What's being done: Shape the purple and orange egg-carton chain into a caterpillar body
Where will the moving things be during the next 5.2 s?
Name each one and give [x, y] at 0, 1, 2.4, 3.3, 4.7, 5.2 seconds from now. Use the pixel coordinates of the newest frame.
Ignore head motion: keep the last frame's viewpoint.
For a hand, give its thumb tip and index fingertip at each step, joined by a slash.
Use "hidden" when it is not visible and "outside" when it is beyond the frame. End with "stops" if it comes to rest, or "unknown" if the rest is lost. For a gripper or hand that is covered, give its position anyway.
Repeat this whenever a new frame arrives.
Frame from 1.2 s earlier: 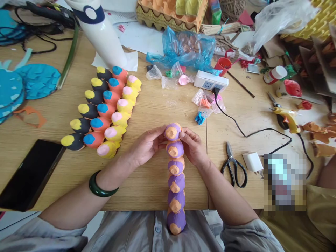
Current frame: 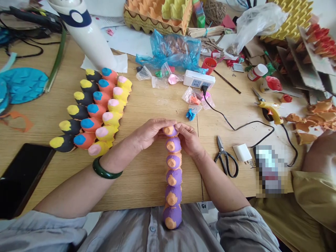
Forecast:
purple and orange egg-carton chain: [173, 171] [173, 167] [178, 161] [172, 164] stops
left hand: [178, 119]/[170, 128] [176, 128]/[175, 116] [172, 133]/[175, 114] [170, 124]/[169, 127] [168, 123]/[168, 128] [166, 123]/[165, 130]
right hand: [175, 123]/[175, 130] [177, 120]/[175, 126] [175, 125]/[169, 130] [173, 129]/[171, 131] [172, 130]/[170, 131] [171, 131]/[169, 132]

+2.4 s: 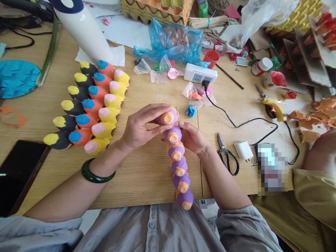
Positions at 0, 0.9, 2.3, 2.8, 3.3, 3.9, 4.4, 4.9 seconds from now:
purple and orange egg-carton chain: [177, 159] [172, 162] [169, 162] [170, 163] [168, 164] stops
left hand: [171, 130]/[175, 110] [170, 121]/[168, 124] [167, 120]/[167, 125] [165, 119]/[165, 127] [166, 120]/[166, 126] [164, 118]/[164, 128] [166, 122]/[162, 131] [172, 130]/[167, 126]
right hand: [175, 122]/[169, 127] [173, 125]/[171, 128] [172, 127]/[170, 128] [171, 128]/[168, 129] [168, 129]/[165, 130] stops

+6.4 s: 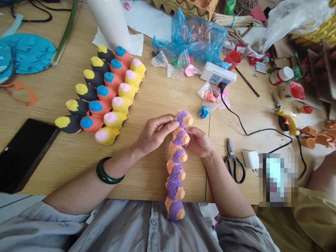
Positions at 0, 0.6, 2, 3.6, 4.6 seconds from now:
purple and orange egg-carton chain: [177, 163] [178, 162] [159, 160] [142, 137] [164, 130]
left hand: [180, 122]/[174, 133] [175, 116]/[180, 124] [166, 135]/[172, 122] [134, 106]/[146, 89] [170, 113]/[159, 90]
right hand: [181, 128]/[178, 128] [183, 126]/[181, 128] [172, 138]/[172, 138] [152, 106]/[151, 101] [169, 113]/[169, 109]

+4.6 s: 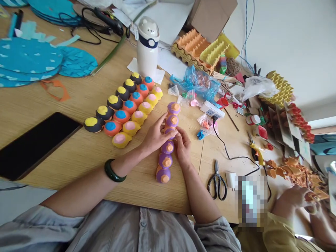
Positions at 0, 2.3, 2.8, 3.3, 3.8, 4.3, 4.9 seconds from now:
purple and orange egg-carton chain: [169, 143] [164, 145] [167, 148] [169, 149] [168, 152] [171, 155] [167, 150]
left hand: [179, 132]/[170, 112] [166, 120]/[163, 130] [170, 123]/[171, 130] [172, 132]/[175, 132] [175, 135]/[175, 133] [175, 134]/[175, 134] [174, 131]/[174, 133]
right hand: [176, 132]/[174, 128] [175, 137]/[169, 133] [177, 133]/[174, 131] [180, 133]/[177, 135] [181, 133]/[180, 141] [181, 133]/[180, 142] [181, 134]/[176, 139]

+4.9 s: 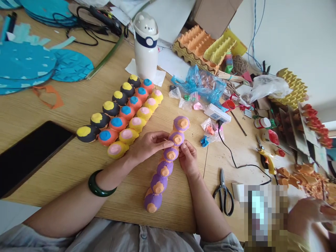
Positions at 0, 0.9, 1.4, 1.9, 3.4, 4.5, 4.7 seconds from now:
purple and orange egg-carton chain: [167, 162] [152, 168] [150, 168] [153, 171] [156, 171] [154, 187] [155, 185]
left hand: [174, 141]/[175, 142] [171, 137]/[168, 147] [168, 142]/[168, 152] unknown
right hand: [182, 143]/[177, 148] [171, 154]/[170, 155] [170, 153]/[170, 158] [174, 148]/[172, 155] [178, 142]/[175, 142] [185, 140]/[181, 139] [180, 152]/[180, 142]

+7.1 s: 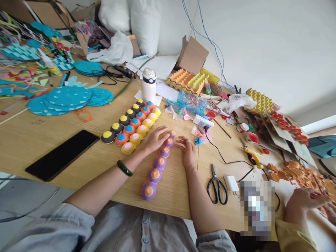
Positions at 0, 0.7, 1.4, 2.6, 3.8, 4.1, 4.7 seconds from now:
purple and orange egg-carton chain: [161, 160] [148, 152] [149, 147] [158, 146] [156, 147] stops
left hand: [168, 134]/[170, 129] [166, 139]/[167, 128] [167, 137]/[163, 123] [170, 136]/[171, 139] [169, 135]/[168, 142] stops
right hand: [188, 138]/[180, 137] [176, 141]/[173, 139] [172, 136]/[171, 133] [177, 137]/[173, 138] [176, 138]/[172, 139] [175, 139]/[173, 142] [172, 140]/[171, 143]

